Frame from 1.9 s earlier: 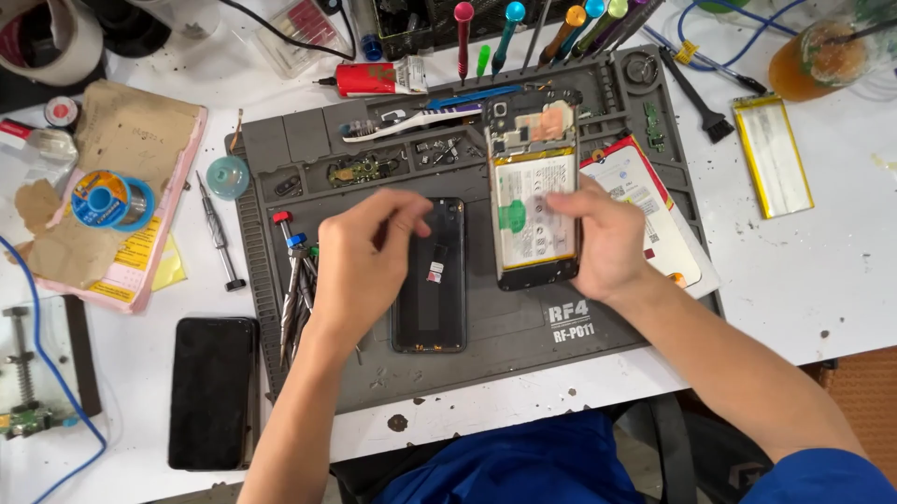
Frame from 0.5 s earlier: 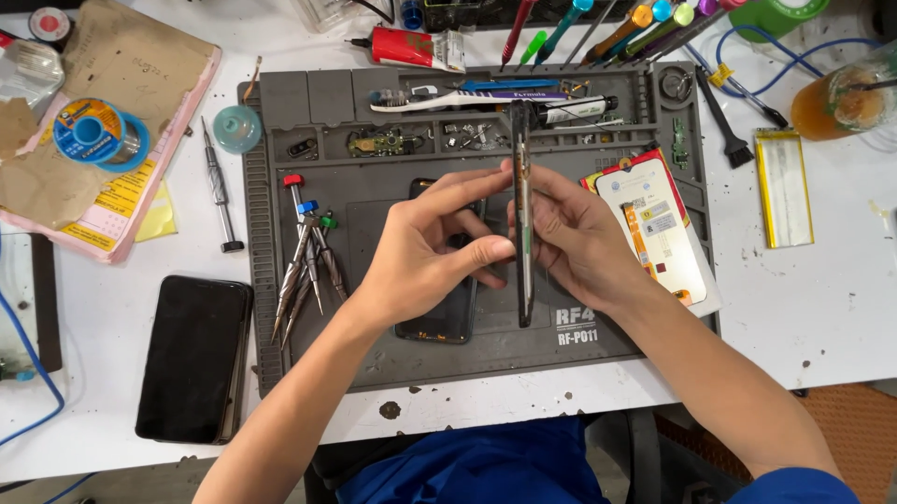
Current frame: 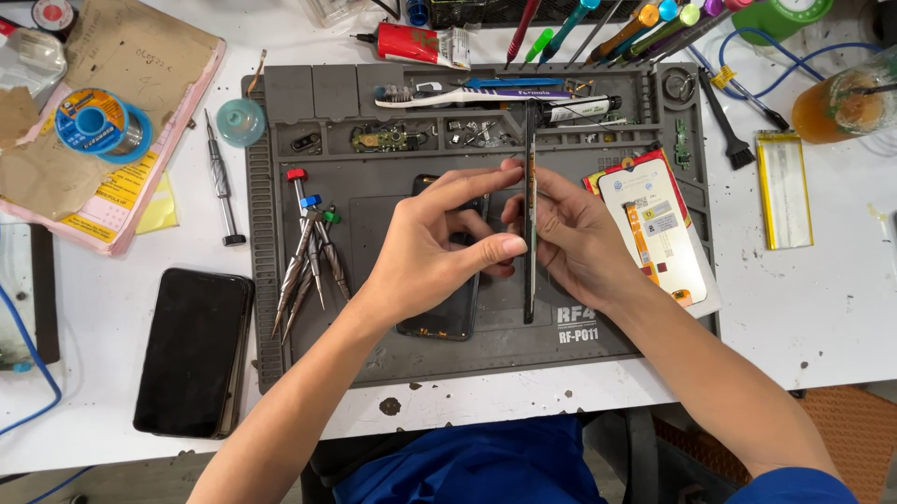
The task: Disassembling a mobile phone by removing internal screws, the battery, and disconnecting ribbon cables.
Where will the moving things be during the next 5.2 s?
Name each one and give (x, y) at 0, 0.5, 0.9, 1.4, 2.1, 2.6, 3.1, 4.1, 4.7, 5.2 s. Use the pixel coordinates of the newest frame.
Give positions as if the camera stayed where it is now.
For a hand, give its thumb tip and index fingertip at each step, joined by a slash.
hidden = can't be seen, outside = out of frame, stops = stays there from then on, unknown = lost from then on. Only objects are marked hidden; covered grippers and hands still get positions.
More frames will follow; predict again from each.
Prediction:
opened phone with exposed battery: (530, 213) (519, 213) (526, 229) (520, 213) (463, 194) (464, 206) (419, 187) (184, 149) (475, 226) (472, 217)
silver screwdriver with black cap: (220, 178) (220, 178) (220, 178) (220, 178) (220, 178) (220, 178) (220, 178) hidden (577, 66) (608, 123)
left hand: (524, 246)/(515, 171) (515, 229)/(509, 172) (533, 251)/(506, 156) (515, 237)/(522, 231) (392, 155)/(506, 164) (411, 148)/(483, 165) (346, 130)/(463, 121) (32, 84)/(191, 31) (399, 169)/(521, 168) (401, 166)/(506, 169)
right hand: (533, 203)/(510, 166) (526, 207)/(503, 172) (533, 219)/(495, 175) (532, 216)/(506, 169) (500, 239)/(522, 165) (499, 238)/(518, 174) (545, 218)/(536, 186) (123, 128)/(125, 147) (548, 71)/(603, 22) (592, 162)/(583, 117)

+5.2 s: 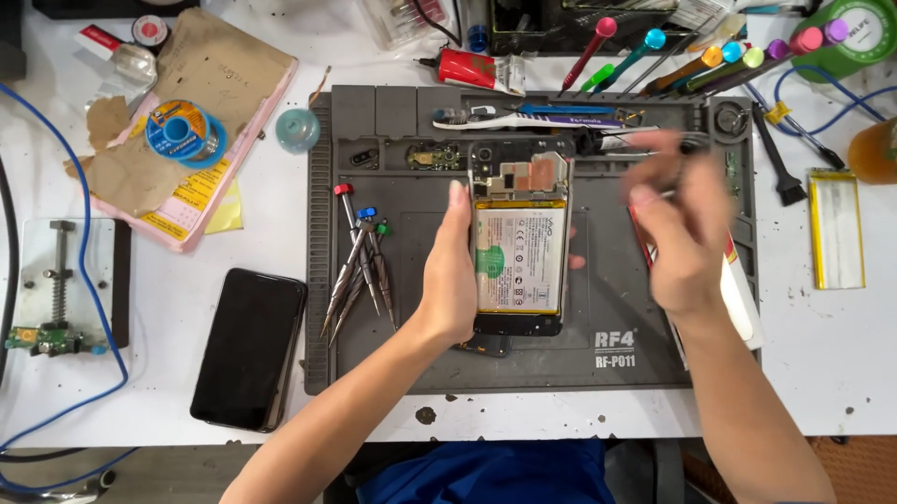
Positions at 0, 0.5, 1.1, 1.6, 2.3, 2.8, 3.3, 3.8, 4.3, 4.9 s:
opened phone with exposed battery: (520, 238) (578, 214) (735, 154) (685, 168) (549, 212) (487, 212) (475, 221) (481, 226) (509, 263) (503, 256)
silver screwdriver with black cap: (659, 154) hidden hidden hidden hidden (663, 162) (600, 168) (693, 201) (669, 202) (641, 211)
bunch of screwdrivers with colored caps: (359, 262) (359, 262) (405, 203) (504, 105) (477, 104) stops
left hand: (457, 187)/(554, 193) (431, 202)/(357, 190) (402, 197)/(394, 208) (503, 123)/(505, 62) (475, 189)/(547, 171) (411, 167)/(537, 175) (410, 171)/(527, 195) (403, 175)/(518, 183) (463, 205)/(553, 219) (463, 205)/(546, 235)
right hand: (642, 192)/(635, 148) (669, 197)/(573, 172) (839, 169)/(738, 94) (786, 174)/(681, 126) (626, 203)/(559, 176) (660, 168)/(713, 104) (572, 198)/(625, 150) (639, 196)/(804, 194) (615, 204)/(752, 196) (601, 232)/(692, 222)

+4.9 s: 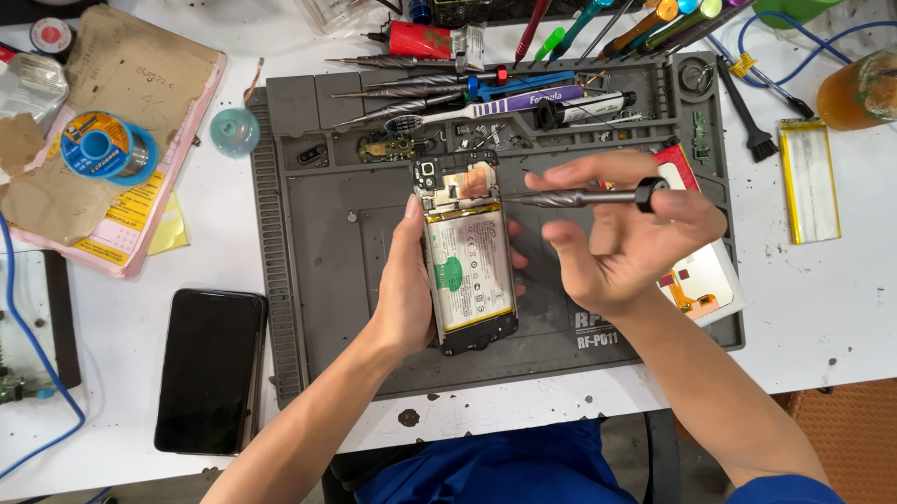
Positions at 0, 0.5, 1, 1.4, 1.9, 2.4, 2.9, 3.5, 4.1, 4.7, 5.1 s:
opened phone with exposed battery: (465, 249) (439, 241) (453, 253) (453, 250) (440, 238) (453, 250) stops
silver screwdriver with black cap: (586, 197) (565, 195) (547, 201) (530, 198) (559, 190) (543, 190) (539, 176) (544, 180) (530, 200) (529, 213) (531, 208)
left hand: (416, 200)/(510, 221) (402, 191)/(477, 215) (435, 206)/(465, 193) (431, 205)/(464, 211) (401, 183)/(483, 182) (390, 185)/(469, 183) (407, 182)/(472, 181) (403, 184)/(472, 183) (406, 186)/(486, 199) (412, 191)/(480, 185) (412, 188)/(478, 183)
right hand: (559, 217)/(649, 199) (559, 192)/(576, 202) (547, 191)/(581, 202) (536, 206)/(552, 188) (598, 171)/(591, 187) (535, 195)/(582, 182) (502, 208)/(563, 160) (501, 195)/(576, 168) (543, 197)/(563, 192) (611, 225)/(557, 214) (554, 217)/(570, 217)

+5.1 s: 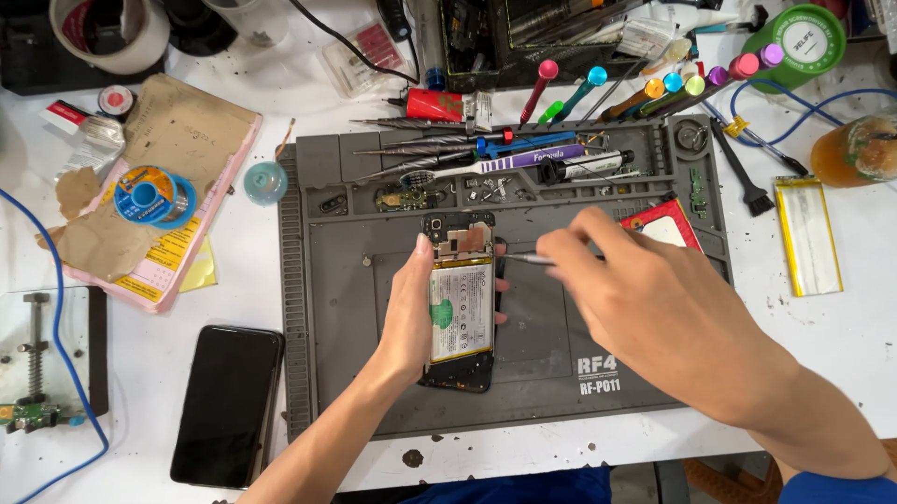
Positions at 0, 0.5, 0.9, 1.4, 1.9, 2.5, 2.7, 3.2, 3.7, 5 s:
silver screwdriver with black cap: (537, 259) (542, 260) (562, 254) (527, 282) (519, 262) stops
left hand: (427, 238)/(488, 232) (429, 240)/(488, 231) (415, 235)/(486, 233) (406, 232)/(494, 250) (413, 235)/(495, 258) (419, 237)/(497, 263) (418, 237)/(493, 256) (419, 238)/(493, 259) (421, 241)/(496, 268) (419, 243)/(489, 244)
right hand: (559, 268)/(573, 269) (550, 267)/(575, 265) (592, 254)/(580, 254) (551, 280)/(556, 285) (533, 257)/(540, 267) (532, 257)/(539, 265) (535, 256)/(539, 266) (510, 274)/(524, 256) (511, 269)/(567, 272) (499, 294)/(550, 254)

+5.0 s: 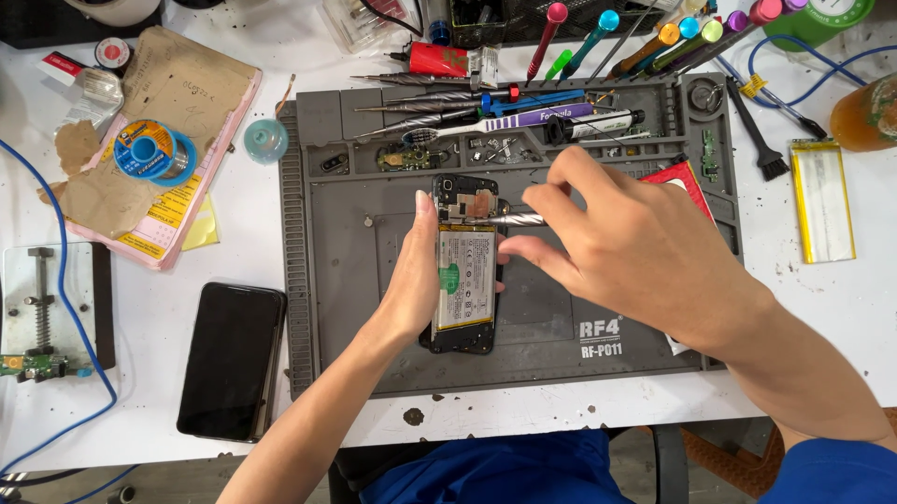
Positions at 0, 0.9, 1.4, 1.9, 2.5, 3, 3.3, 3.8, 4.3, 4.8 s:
silver screwdriver with black cap: (526, 220) (523, 224) (504, 227) (510, 226) (539, 212) (530, 223) (498, 220) stops
left hand: (422, 197)/(494, 204) (425, 197)/(498, 210) (420, 200)/(495, 209) (422, 198)/(497, 207) (412, 195)/(490, 207) (397, 195)/(483, 193) (399, 196)/(484, 194) (401, 195)/(483, 189) (405, 196)/(493, 207) (401, 190)/(482, 189)
right hand: (503, 251)/(556, 209) (556, 220)/(494, 200) (518, 228)/(489, 204) (527, 242)/(487, 197) (550, 211)/(518, 180) (544, 229)/(501, 201) (506, 214)/(496, 205) (488, 219)/(488, 213) (494, 210)/(493, 218) (487, 219)/(487, 215)

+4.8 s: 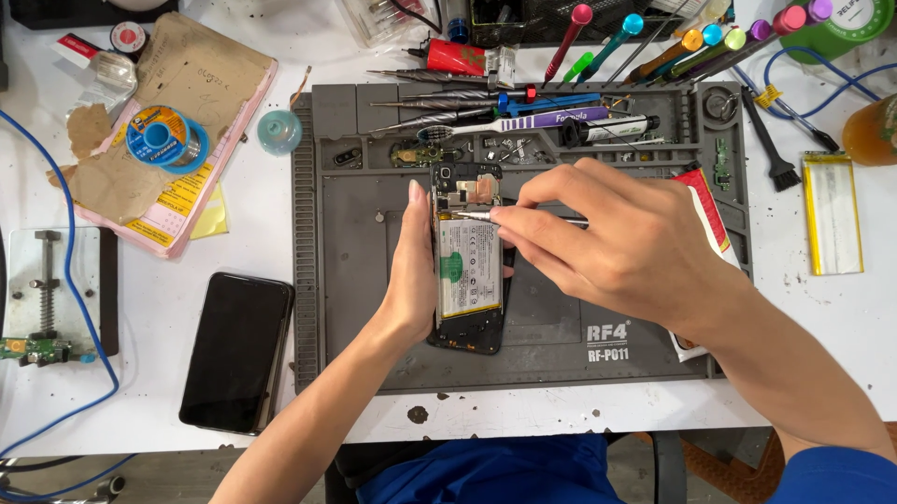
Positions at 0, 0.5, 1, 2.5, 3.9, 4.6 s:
opened phone with exposed battery: (468, 249) (470, 251) (469, 252) (482, 259) stops
silver screwdriver with black cap: (513, 218) (514, 218) (512, 219) (527, 224) (544, 219) (542, 217)
left hand: (417, 186)/(496, 188) (420, 186)/(500, 193) (419, 188)/(503, 203) (459, 207)/(486, 173) (463, 205)/(490, 162) (461, 202)/(492, 160)
right hand: (505, 217)/(506, 213) (502, 217)/(509, 213) (505, 214)/(509, 219) (540, 215)/(586, 235) (566, 210)/(583, 221) (522, 242)/(577, 211)

